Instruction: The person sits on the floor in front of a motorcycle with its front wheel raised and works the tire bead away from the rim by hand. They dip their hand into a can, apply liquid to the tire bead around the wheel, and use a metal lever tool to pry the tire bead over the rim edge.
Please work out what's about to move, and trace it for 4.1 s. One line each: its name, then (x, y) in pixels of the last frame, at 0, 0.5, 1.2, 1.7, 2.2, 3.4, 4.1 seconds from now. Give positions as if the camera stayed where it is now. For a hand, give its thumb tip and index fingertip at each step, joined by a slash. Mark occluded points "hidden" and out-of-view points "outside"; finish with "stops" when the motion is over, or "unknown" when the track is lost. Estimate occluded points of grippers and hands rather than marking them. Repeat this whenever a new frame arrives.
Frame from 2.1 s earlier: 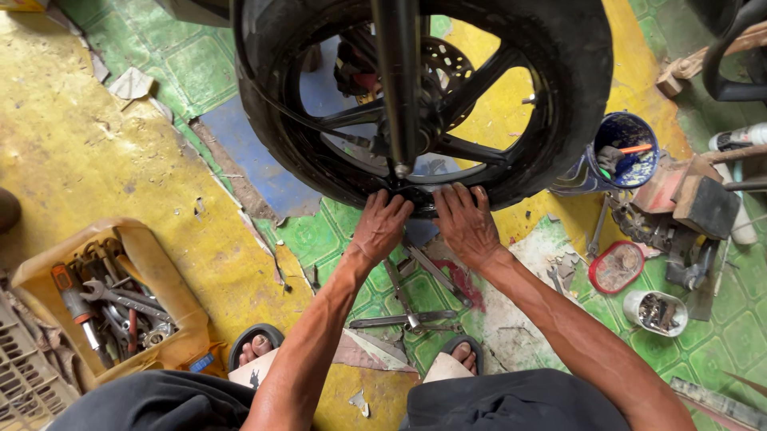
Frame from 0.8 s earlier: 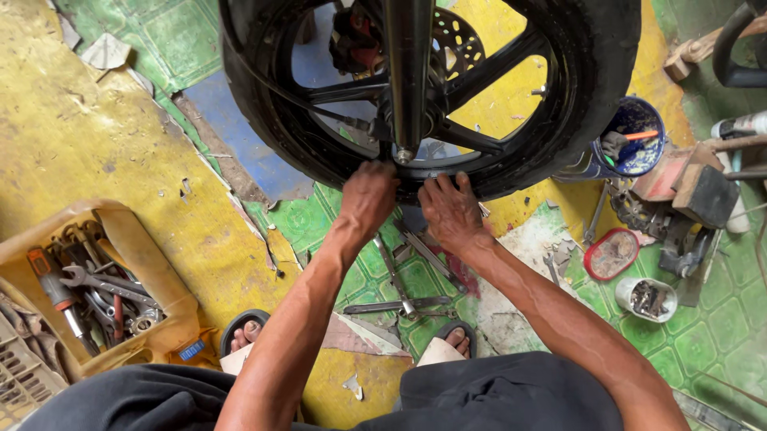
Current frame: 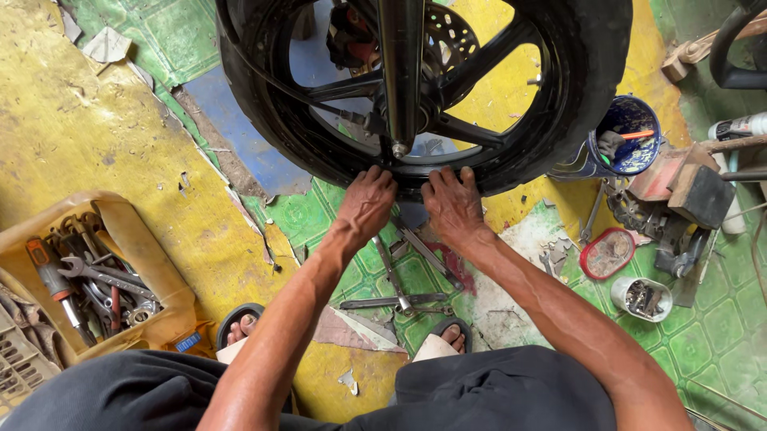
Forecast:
left hand: (385, 201)/(389, 191) (404, 202)/(405, 193) (376, 193)/(385, 176) (391, 202)/(394, 189) (401, 203)/(408, 185) (387, 198)/(393, 184) (382, 197)/(390, 181)
right hand: (437, 206)/(431, 191) (425, 210)/(415, 182) (416, 207)/(409, 182) (414, 201)/(414, 191) (436, 205)/(432, 189) (432, 205)/(429, 193) (434, 203)/(424, 186)

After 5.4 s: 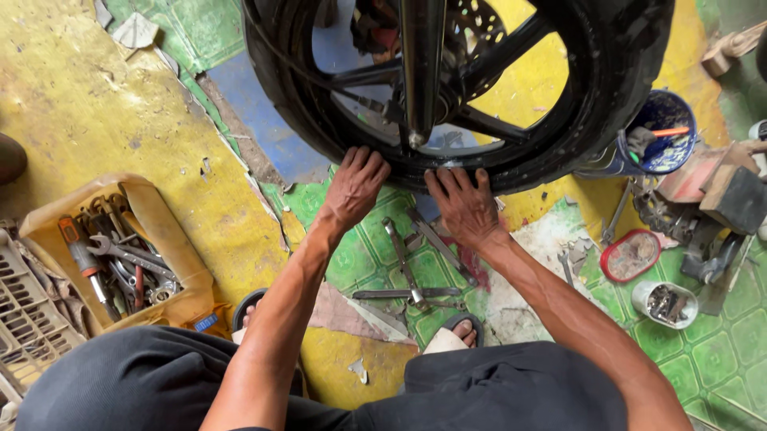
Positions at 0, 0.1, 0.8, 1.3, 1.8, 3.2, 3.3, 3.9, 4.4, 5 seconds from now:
left hand: (376, 182)/(385, 164) (374, 183)/(384, 164) (375, 181)/(384, 162) (379, 182)/(386, 176) (384, 190)/(392, 173) (361, 174)/(376, 154) (364, 173)/(378, 152) (367, 168)/(387, 148) (380, 171)/(384, 163) (381, 187)/(395, 163)
right hand: (447, 204)/(430, 170) (448, 200)/(430, 171) (451, 198)/(432, 175) (445, 201)/(432, 177) (440, 196)/(430, 176) (426, 199)/(428, 172) stops

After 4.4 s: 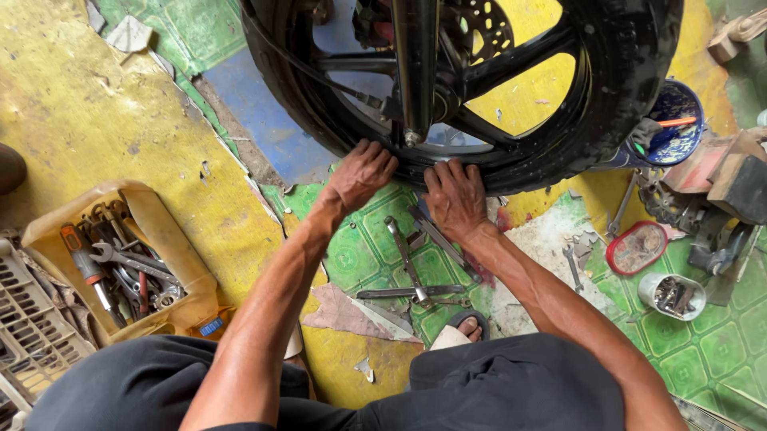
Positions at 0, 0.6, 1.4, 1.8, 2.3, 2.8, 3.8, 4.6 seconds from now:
left hand: (381, 169)/(385, 161) (383, 186)/(395, 161) (391, 181)/(398, 167) (396, 182)/(405, 161) (363, 166)/(379, 146) (387, 179)/(394, 168) (392, 185)/(403, 163) (362, 171)/(377, 153)
right hand: (427, 195)/(430, 177) (428, 194)/(431, 179) (433, 195)/(430, 179) (442, 195)/(442, 171) (434, 196)/(437, 172) (432, 197)/(432, 172) (442, 191)/(434, 172) (418, 192)/(414, 166)

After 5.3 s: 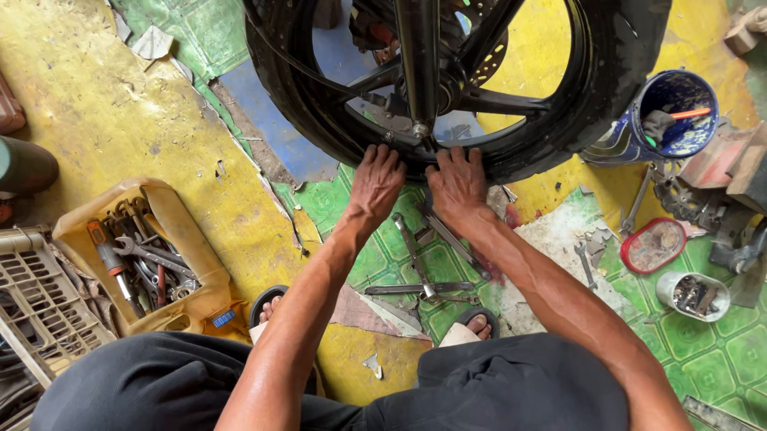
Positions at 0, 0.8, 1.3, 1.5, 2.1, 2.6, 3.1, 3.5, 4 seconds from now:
left hand: (393, 178)/(394, 170) (372, 174)/(389, 153) (379, 171)/(390, 155) (384, 178)/(394, 165) (393, 176)/(392, 175) (387, 183)/(400, 159) (369, 169)/(384, 151) (365, 169)/(378, 152) (380, 174)/(387, 166)
right hand: (441, 186)/(437, 176) (445, 179)/(448, 159) (434, 184)/(428, 169) (442, 184)/(431, 166) (438, 184)/(435, 176) (439, 190)/(444, 173) (461, 192)/(455, 155) (436, 184)/(429, 163) (449, 183)/(441, 172)

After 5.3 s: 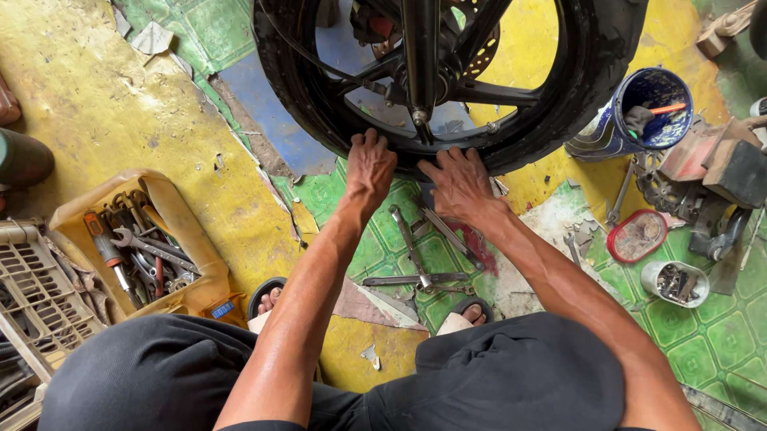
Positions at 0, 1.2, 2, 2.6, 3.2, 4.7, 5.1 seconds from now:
left hand: (381, 171)/(380, 166) (347, 149)/(356, 139) (373, 171)/(386, 148) (372, 171)/(386, 153) (378, 169)/(383, 161) (377, 169)/(387, 152) (384, 171)/(389, 158)
right hand: (435, 194)/(421, 162) (481, 177)/(468, 158) (448, 186)/(448, 162) (449, 182)/(446, 179) (443, 190)/(427, 161) (425, 181)/(420, 160) (426, 180)/(425, 166)

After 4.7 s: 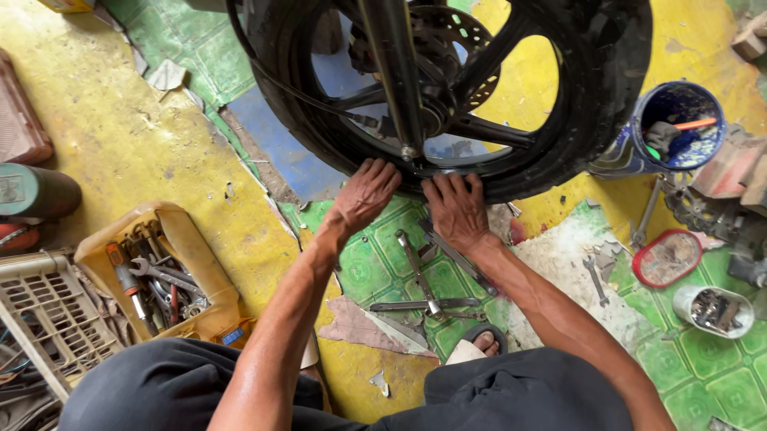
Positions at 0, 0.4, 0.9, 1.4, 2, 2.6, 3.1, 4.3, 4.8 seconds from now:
left hand: (385, 190)/(394, 173) (392, 193)/(396, 180) (348, 183)/(365, 165) (378, 187)/(390, 168) (383, 190)/(389, 175) (396, 198)/(406, 177) (401, 193)/(408, 179) (380, 192)/(386, 172) (375, 201)/(387, 171)
right hand: (433, 203)/(427, 182) (435, 201)/(433, 188) (464, 207)/(465, 180) (450, 202)/(442, 183) (451, 203)/(444, 184) (454, 205)/(447, 191) (452, 198)/(440, 181) (456, 199)/(448, 185) (461, 236)/(460, 230)

